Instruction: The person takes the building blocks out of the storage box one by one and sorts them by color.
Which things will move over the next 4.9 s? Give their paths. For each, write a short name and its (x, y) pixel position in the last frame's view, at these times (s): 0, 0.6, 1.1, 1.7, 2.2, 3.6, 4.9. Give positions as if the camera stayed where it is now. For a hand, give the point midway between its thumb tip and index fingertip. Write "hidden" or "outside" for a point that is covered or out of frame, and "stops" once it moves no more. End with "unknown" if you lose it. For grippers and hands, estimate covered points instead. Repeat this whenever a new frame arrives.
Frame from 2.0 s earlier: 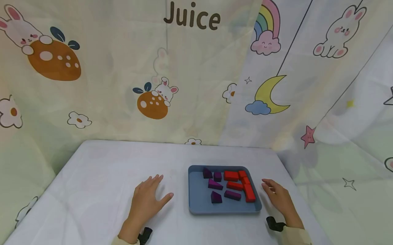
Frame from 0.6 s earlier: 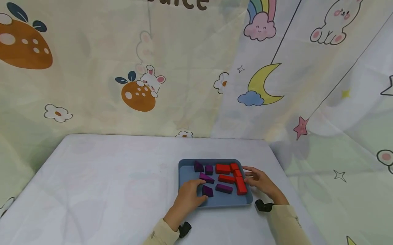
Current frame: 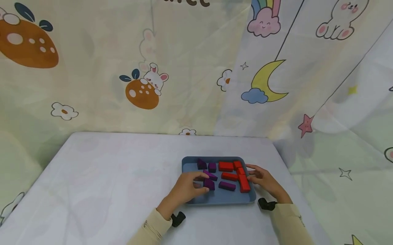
purple trapezoid block: (209, 184) (185, 173) (171, 166) (169, 170) stops
purple trapezoid block: (202, 165) (202, 165) (202, 165) (202, 165) (202, 165) (202, 164) (182, 159)
left hand: (210, 186) (185, 173) (170, 166) (169, 167) (186, 160) (201, 163) (180, 157)

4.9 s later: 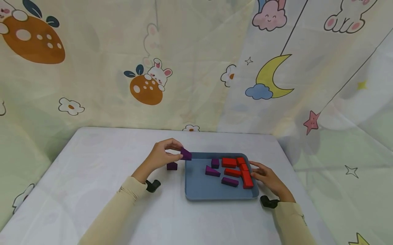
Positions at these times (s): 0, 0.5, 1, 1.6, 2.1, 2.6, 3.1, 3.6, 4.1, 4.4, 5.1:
purple trapezoid block: (185, 154) (162, 156) (157, 162) stops
purple rectangular bar block: (230, 182) (230, 182) (230, 182) (230, 182) (230, 182) (230, 182) (230, 182) (230, 181) (225, 180) (209, 171) (155, 158)
left hand: (184, 153) (160, 155) (155, 160) (160, 157) (189, 169) (217, 175) (226, 179) (228, 183) (222, 182) (207, 173) (151, 157)

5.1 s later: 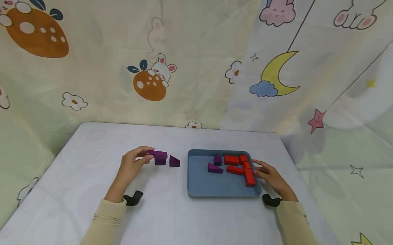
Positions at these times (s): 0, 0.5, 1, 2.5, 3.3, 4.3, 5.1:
purple rectangular bar block: (158, 154) (141, 156) (143, 159) stops
long purple wedge block: (215, 169) (215, 169) (215, 169) (215, 169) (215, 169) (216, 168) (174, 160)
left hand: (154, 154) (136, 156) (138, 159) (198, 168) (215, 167) (215, 171) (172, 160)

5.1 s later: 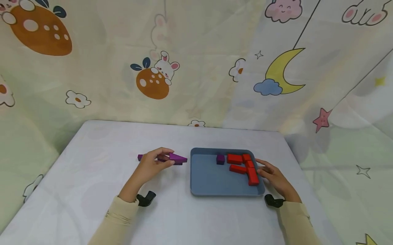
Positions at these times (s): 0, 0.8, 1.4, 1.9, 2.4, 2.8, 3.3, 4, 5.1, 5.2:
long purple wedge block: (177, 159) (137, 152) (126, 156) stops
purple cube block: (220, 159) (220, 159) (220, 159) (220, 159) (220, 159) (220, 159) (220, 159) (221, 159) (201, 152) (195, 151)
left hand: (175, 159) (134, 151) (122, 156) (133, 149) (167, 143) (193, 145) (212, 147) (223, 158) (204, 153) (197, 151)

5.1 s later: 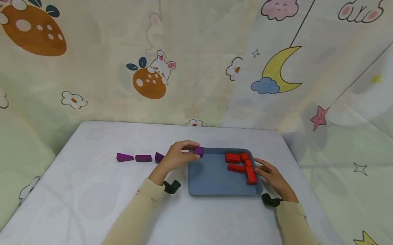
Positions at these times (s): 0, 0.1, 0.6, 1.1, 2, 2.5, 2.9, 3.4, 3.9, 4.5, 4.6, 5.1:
purple cube block: (199, 152) (192, 151) (149, 147) (115, 149) (109, 157) stops
left hand: (201, 152) (194, 151) (150, 147) (115, 149) (109, 155) (139, 147) (168, 152) (198, 159) (219, 165) (232, 167) (233, 167) (234, 171)

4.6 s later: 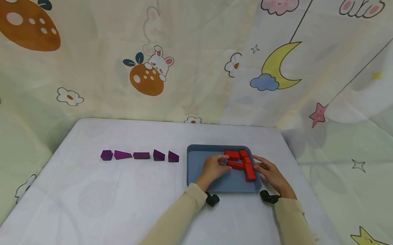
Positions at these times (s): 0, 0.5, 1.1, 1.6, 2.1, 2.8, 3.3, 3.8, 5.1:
slim red bar block: (236, 165) (236, 166) (227, 170) (195, 166) (172, 167) stops
left hand: (232, 164) (233, 168) (225, 170) (191, 166) (167, 167) (169, 165) (193, 154) (219, 147) (231, 156)

